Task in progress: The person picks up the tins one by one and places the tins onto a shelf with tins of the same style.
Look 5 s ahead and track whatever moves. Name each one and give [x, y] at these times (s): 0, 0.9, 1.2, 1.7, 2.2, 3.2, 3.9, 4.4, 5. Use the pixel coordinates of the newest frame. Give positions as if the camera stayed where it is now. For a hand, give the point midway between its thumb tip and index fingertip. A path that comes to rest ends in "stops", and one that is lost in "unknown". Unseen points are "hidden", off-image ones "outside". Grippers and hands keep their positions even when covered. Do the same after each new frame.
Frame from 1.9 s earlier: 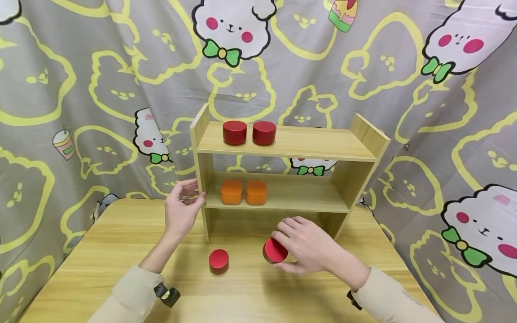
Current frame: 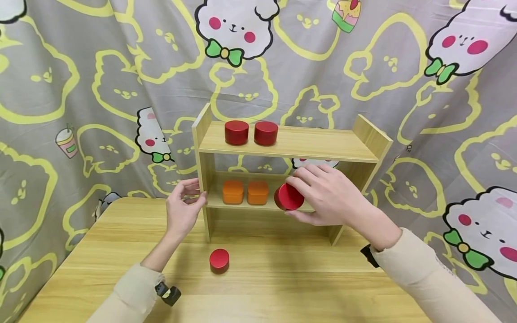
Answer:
round red tin: [289, 196] [294, 169] [296, 161] [301, 149] [301, 140] [298, 135] stops
right hand: [289, 197] [294, 169] [296, 161] [301, 146] [301, 139] [298, 134] [293, 131] [289, 144] [278, 177]

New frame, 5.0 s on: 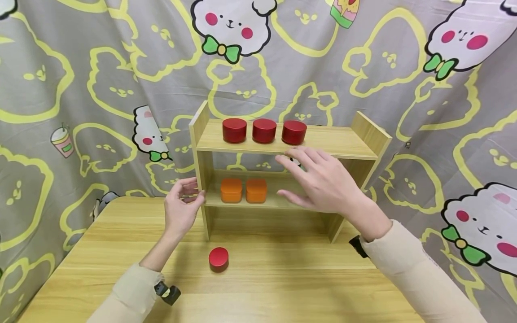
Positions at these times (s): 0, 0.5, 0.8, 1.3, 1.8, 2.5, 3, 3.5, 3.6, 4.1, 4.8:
round red tin: [218, 259] [218, 259] [218, 259] [218, 259] [218, 259] [218, 259] [218, 259] [218, 260] [218, 260] [225, 263] [239, 264]
right hand: [277, 175] [271, 202] [265, 216] [249, 239] [234, 253] [221, 261] [217, 260] [213, 263] [213, 264] [220, 266] [234, 267]

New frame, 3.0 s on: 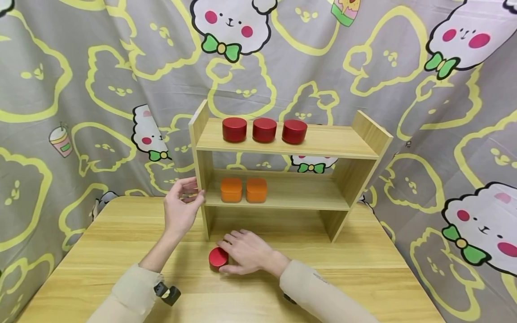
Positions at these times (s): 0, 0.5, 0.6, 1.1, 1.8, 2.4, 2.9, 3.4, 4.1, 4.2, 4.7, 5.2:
round red tin: [218, 259] [218, 260] [218, 260] [225, 263] [239, 264] [255, 261] [269, 250] [282, 235] [302, 209] [304, 206] [313, 188] [315, 172]
right hand: [218, 260] [213, 263] [213, 264] [220, 266] [234, 267] [250, 263] [263, 252] [277, 237] [297, 207] [299, 203] [307, 185] [309, 168]

